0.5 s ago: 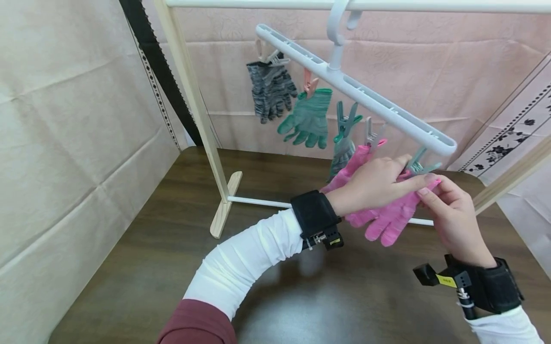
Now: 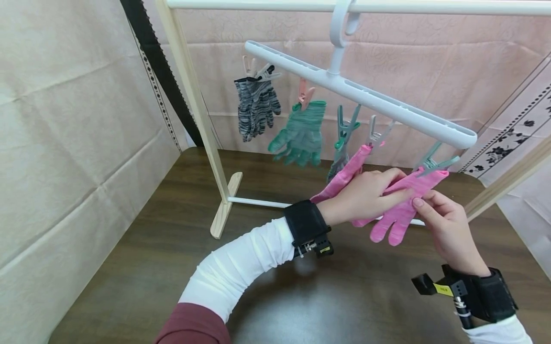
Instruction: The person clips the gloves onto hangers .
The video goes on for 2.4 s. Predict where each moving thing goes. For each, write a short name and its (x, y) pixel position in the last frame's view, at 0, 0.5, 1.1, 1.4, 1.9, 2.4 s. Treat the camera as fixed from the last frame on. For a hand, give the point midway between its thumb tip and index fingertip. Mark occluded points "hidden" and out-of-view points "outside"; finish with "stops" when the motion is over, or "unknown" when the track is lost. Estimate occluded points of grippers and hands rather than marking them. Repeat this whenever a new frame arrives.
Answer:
left hand: (407, 188) (390, 207) (369, 227) (363, 233) (352, 238) (338, 251)
right hand: (413, 199) (417, 205) (404, 211) (397, 216) (377, 230) (356, 252)

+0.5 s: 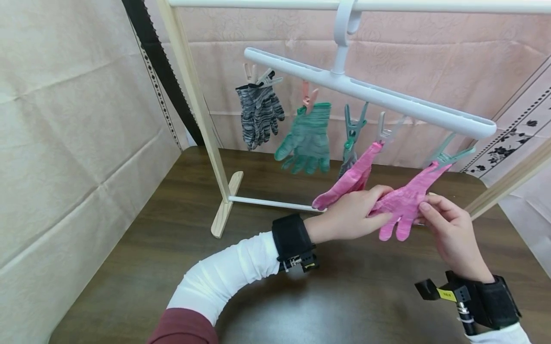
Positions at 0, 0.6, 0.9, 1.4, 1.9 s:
left hand: (391, 207) (370, 227) (364, 233) (353, 238) (339, 251)
right hand: (418, 205) (406, 211) (398, 216) (378, 230) (357, 252)

